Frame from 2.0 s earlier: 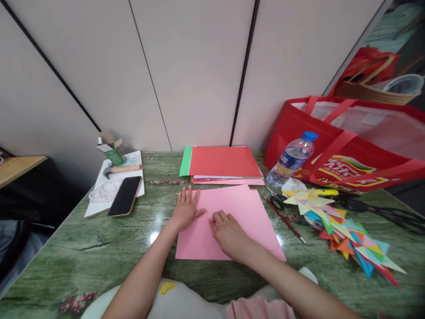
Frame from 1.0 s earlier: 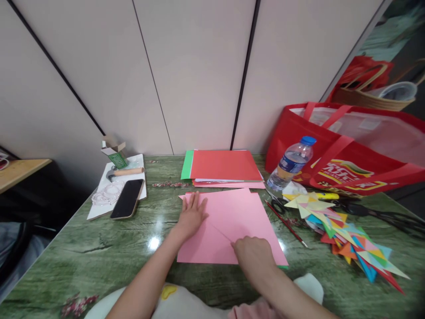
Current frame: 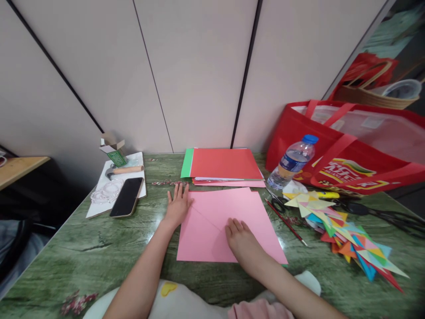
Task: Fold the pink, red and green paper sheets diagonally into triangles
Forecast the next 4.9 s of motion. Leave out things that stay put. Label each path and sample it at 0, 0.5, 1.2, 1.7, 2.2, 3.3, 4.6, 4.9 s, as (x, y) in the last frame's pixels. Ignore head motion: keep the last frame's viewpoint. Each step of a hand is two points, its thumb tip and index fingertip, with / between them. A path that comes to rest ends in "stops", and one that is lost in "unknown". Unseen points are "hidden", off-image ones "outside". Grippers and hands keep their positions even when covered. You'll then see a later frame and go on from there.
pink paper sheet: (240, 214) (237, 206) (235, 166) stops
pink paper sheet: (205, 242) (205, 242) (205, 242) (221, 229) (223, 219) (223, 216) (220, 191) (221, 191)
left hand: (191, 197)/(188, 184) (200, 197)/(201, 180) (220, 272)/(221, 241) (214, 266)/(218, 239) (214, 233)/(211, 237) (198, 204)/(197, 204) (206, 213)/(216, 205) (206, 214)/(216, 206)
right hand: (237, 242)/(227, 227) (241, 220)/(234, 218) (238, 183)/(230, 175) (225, 225)/(215, 209) (223, 242)/(225, 239) (222, 227)/(227, 224) (234, 212)/(230, 202) (234, 211)/(230, 202)

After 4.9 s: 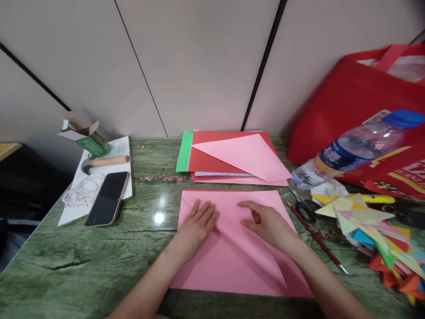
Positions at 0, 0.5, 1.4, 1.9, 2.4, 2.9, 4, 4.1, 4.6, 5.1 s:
left hand: (207, 225)/(221, 214) (192, 222)/(205, 204) (193, 222)/(202, 206) (191, 223)/(202, 206) (189, 221)/(202, 206) (193, 217)/(205, 202) (200, 214)/(212, 204) (200, 216)/(212, 206) (198, 220)/(213, 208) (196, 221)/(213, 208)
right hand: (245, 220)/(238, 206) (245, 219)/(239, 206) (244, 218)/(243, 210) (246, 207)/(246, 206) (247, 206)/(245, 203) (248, 205)/(244, 200) (248, 205)/(244, 200) (248, 206)/(244, 201) (249, 205)/(244, 200) (250, 205)/(244, 197)

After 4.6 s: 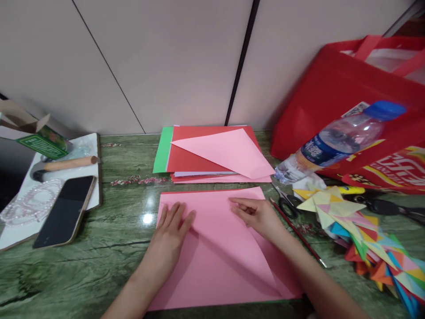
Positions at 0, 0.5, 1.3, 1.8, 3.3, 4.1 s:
left hand: (178, 230)/(195, 214) (175, 230)/(194, 213) (176, 230)/(194, 213) (176, 229)/(195, 212) (177, 233)/(195, 215) (171, 232)/(177, 212)

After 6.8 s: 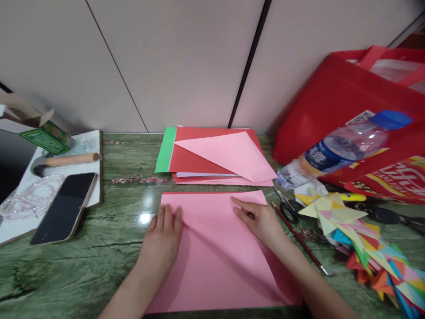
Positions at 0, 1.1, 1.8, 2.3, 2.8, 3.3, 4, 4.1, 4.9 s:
left hand: (167, 227)/(178, 210) (179, 226)/(181, 211) (182, 234)/(178, 218) (187, 246)/(172, 216) (191, 265)/(184, 213) (198, 274)/(196, 216) (214, 305)/(211, 225) (218, 318)/(221, 233) outside/(266, 295)

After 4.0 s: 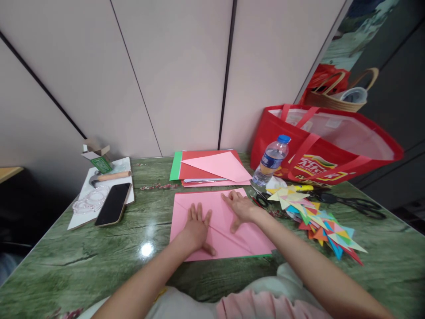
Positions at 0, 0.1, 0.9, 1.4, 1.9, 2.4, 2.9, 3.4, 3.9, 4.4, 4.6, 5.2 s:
pink paper sheet: (224, 214) (224, 214) (224, 214) (225, 214) (225, 215) (224, 214) (224, 215) (220, 202) (231, 187) (240, 156) (229, 165) (229, 167)
pink paper sheet: (218, 245) (218, 245) (218, 245) (218, 245) (218, 245) (218, 245) (218, 245) (218, 245) (218, 245) (218, 245) (218, 245) (214, 224)
left hand: (215, 261)/(211, 212) (218, 269)/(218, 217) (239, 299)/(249, 250) (215, 253)/(201, 211) (193, 221)/(176, 197) (191, 220)/(175, 198) (197, 219)/(203, 212) (184, 202)/(190, 202) (164, 190)/(169, 191) (186, 205)/(188, 205) (197, 229)/(194, 224) (194, 271)/(199, 229)
right hand: (232, 235)/(221, 196) (232, 235)/(221, 196) (238, 239)/(221, 195) (236, 238)/(221, 195) (238, 237)/(221, 195) (215, 229)/(209, 221) (211, 224)/(209, 225) (222, 213)/(216, 211) unknown

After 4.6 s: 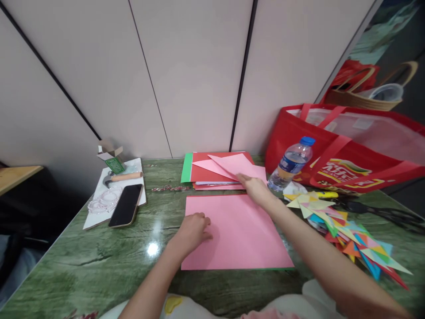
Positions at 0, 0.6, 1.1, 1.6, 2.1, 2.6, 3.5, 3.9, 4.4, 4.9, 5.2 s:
pink paper sheet: (232, 229) (229, 229) (229, 229) (229, 227) (229, 225) (231, 222) (232, 216) stops
left hand: (212, 234)/(208, 229) (209, 279)/(213, 234) (202, 240)/(204, 247) (204, 220)/(207, 204) (202, 221)/(215, 215) (191, 220)/(208, 210) (190, 218)/(203, 205) stops
right hand: (248, 184)/(236, 176) (223, 228)/(216, 214) (215, 239)/(216, 237) (219, 236)/(231, 236) (235, 222)/(240, 221) (234, 219)/(234, 214) (235, 207)/(235, 208) (236, 207)/(235, 208) (235, 206)/(234, 206) (236, 207)/(233, 203) (236, 204)/(233, 201)

